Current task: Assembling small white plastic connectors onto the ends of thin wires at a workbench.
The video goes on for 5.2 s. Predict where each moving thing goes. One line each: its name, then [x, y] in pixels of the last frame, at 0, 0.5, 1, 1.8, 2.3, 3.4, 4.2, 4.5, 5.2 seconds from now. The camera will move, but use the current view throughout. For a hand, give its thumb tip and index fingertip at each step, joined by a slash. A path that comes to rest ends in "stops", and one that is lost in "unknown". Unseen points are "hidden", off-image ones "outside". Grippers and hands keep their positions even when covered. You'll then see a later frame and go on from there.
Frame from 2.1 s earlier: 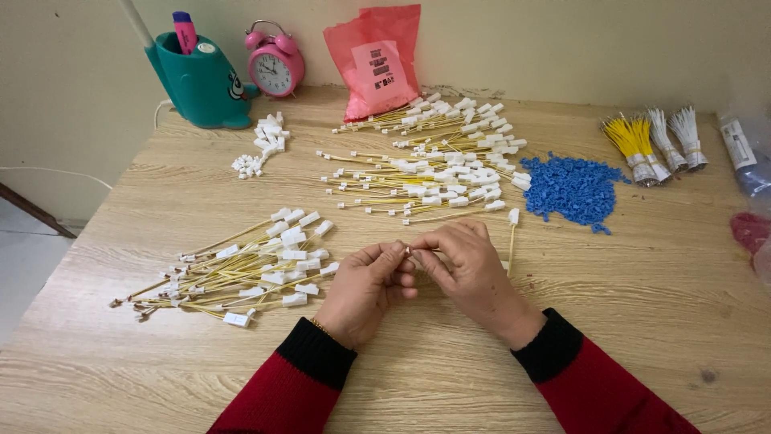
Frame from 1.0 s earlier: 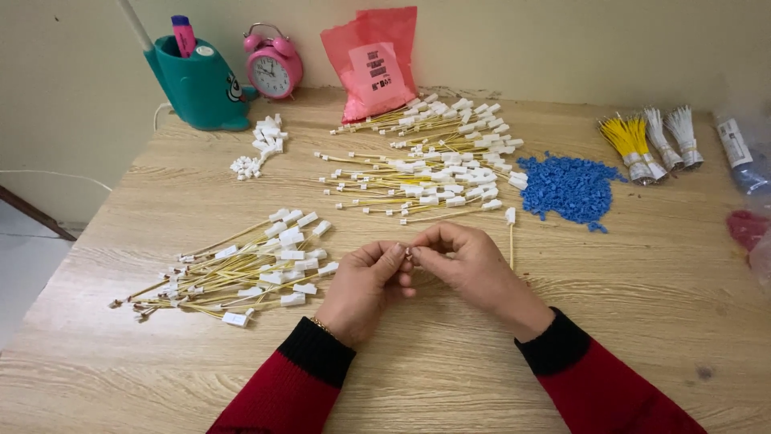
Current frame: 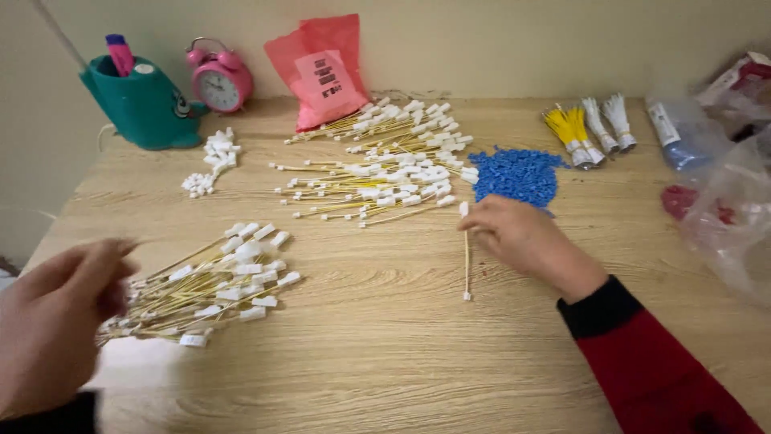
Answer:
yellow wire with white connectors: [466, 253] [420, 246] [406, 252] [413, 243] [420, 247] [415, 241] [386, 248] [384, 248] [391, 247]
left hand: [92, 296]/[139, 246] [237, 272]/[238, 249] [369, 270]/[377, 268] [374, 261]/[380, 260] stops
right hand: [472, 234]/[461, 231] [433, 236]/[434, 240] [423, 243]/[423, 244] [430, 236]/[429, 240] [453, 227]/[449, 224] [476, 252]/[472, 249] [402, 261]/[397, 254] [403, 255]/[398, 250] [403, 263]/[402, 255]

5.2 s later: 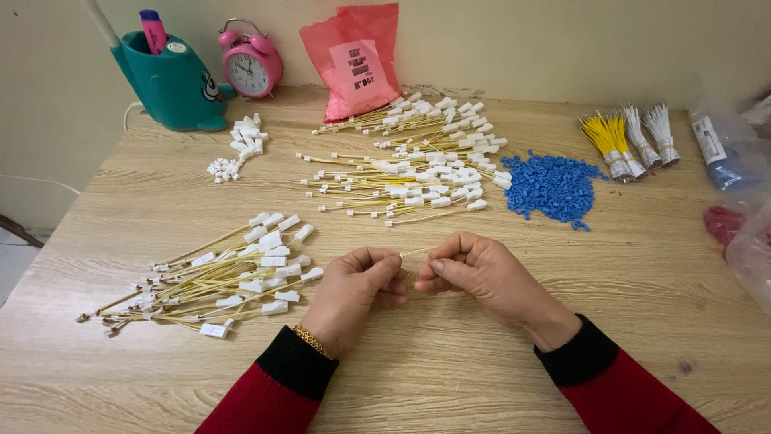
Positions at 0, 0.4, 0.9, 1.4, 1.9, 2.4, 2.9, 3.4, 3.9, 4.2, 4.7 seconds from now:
yellow wire with white connectors: [424, 250] [421, 249] [418, 251] [419, 252] [437, 253] [442, 248] [443, 251] [445, 250] [443, 257] stops
right hand: [431, 265]/[429, 258] [437, 255]/[429, 249] [432, 261]/[422, 256] [429, 271]/[424, 263] [417, 262]/[416, 254] [411, 266]/[408, 256] [412, 266]/[412, 257] stops

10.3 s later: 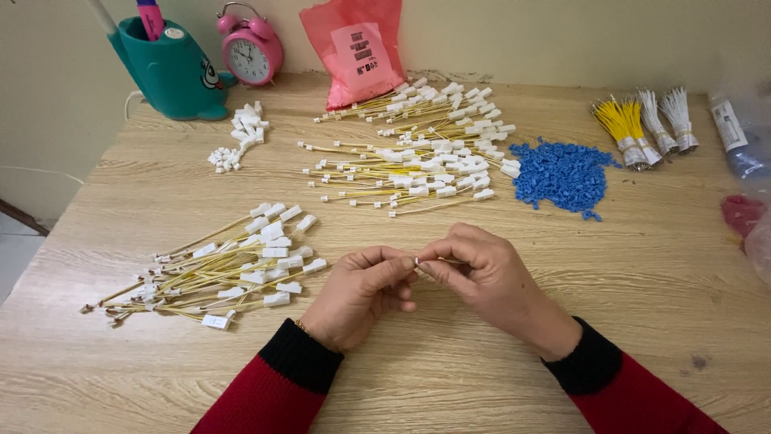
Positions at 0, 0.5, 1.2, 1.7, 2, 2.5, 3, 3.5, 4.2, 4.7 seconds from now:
yellow wire with white connectors: [448, 262] [449, 264] [452, 259] [453, 263] [289, 231] hidden hidden hidden hidden hidden
yellow wire with white connectors: [438, 206] [438, 206] [438, 206] [438, 206] [438, 206] [418, 208] [441, 233] [449, 234] [450, 240] [411, 241]
left hand: [414, 262]/[419, 265] [415, 263]/[417, 268] [416, 263]/[420, 265] [412, 266]/[415, 264] [267, 231]/[269, 220] [175, 234]/[171, 217] [411, 235]/[410, 236] [396, 238]/[400, 243] [400, 245]/[404, 247] [400, 245]/[405, 247]
right hand: [424, 264]/[418, 260] [422, 265]/[416, 261] [425, 268]/[420, 262] [420, 267]/[416, 265] [452, 202]/[445, 195] [418, 205]/[426, 211] [438, 233]/[453, 229] [537, 269]/[537, 275] [500, 263]/[497, 269] [416, 254]/[408, 250]

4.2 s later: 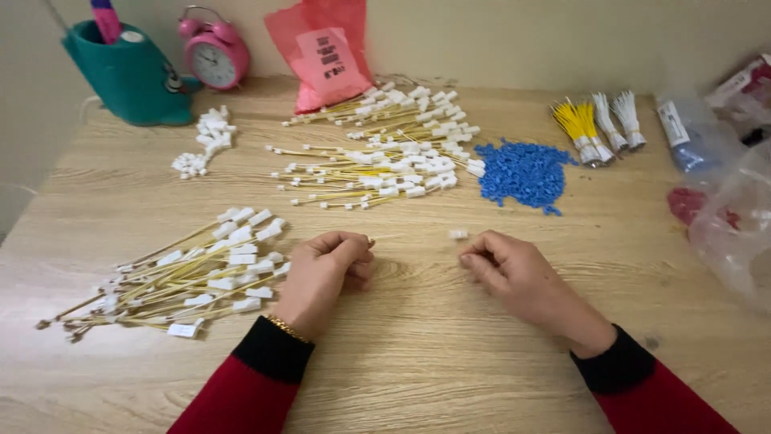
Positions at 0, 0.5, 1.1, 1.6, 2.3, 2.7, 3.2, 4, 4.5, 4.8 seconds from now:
yellow wire with white connectors: [417, 237] [378, 241] [383, 239] [382, 240] [403, 237] [407, 241] [407, 242] [410, 241] [405, 246] [407, 248]
right hand: [466, 258]/[464, 265] [384, 253]/[377, 250] [394, 235]/[389, 238] [392, 247]/[389, 239] [388, 236]/[384, 235] [384, 244]/[380, 244] [384, 243]/[380, 242] [388, 241]/[383, 242] [387, 243]/[383, 246] [384, 245]/[383, 249]

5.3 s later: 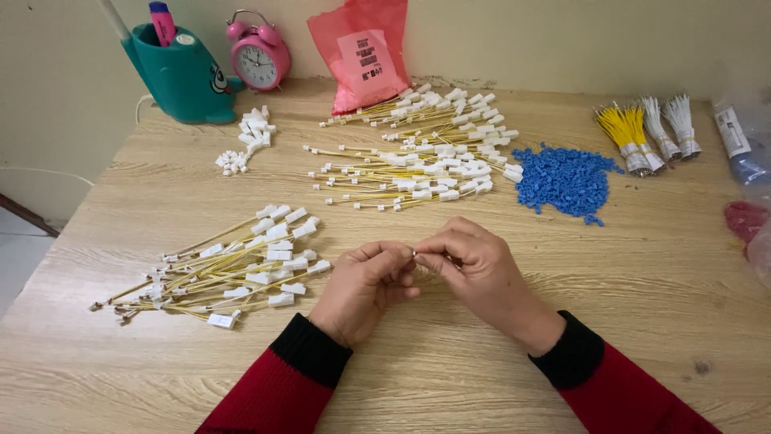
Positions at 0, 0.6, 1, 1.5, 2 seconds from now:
yellow wire with white connectors: [445, 254] [451, 254] [454, 256] [275, 235] hidden
left hand: [410, 253]/[413, 253] [413, 253]/[417, 255] [417, 254]/[420, 255] [250, 245]/[261, 242] [174, 252]/[156, 230]
right hand: [420, 254]/[412, 252] [426, 256]/[421, 252] [424, 259]/[425, 255] [440, 211]/[433, 210] [437, 198]/[448, 194]

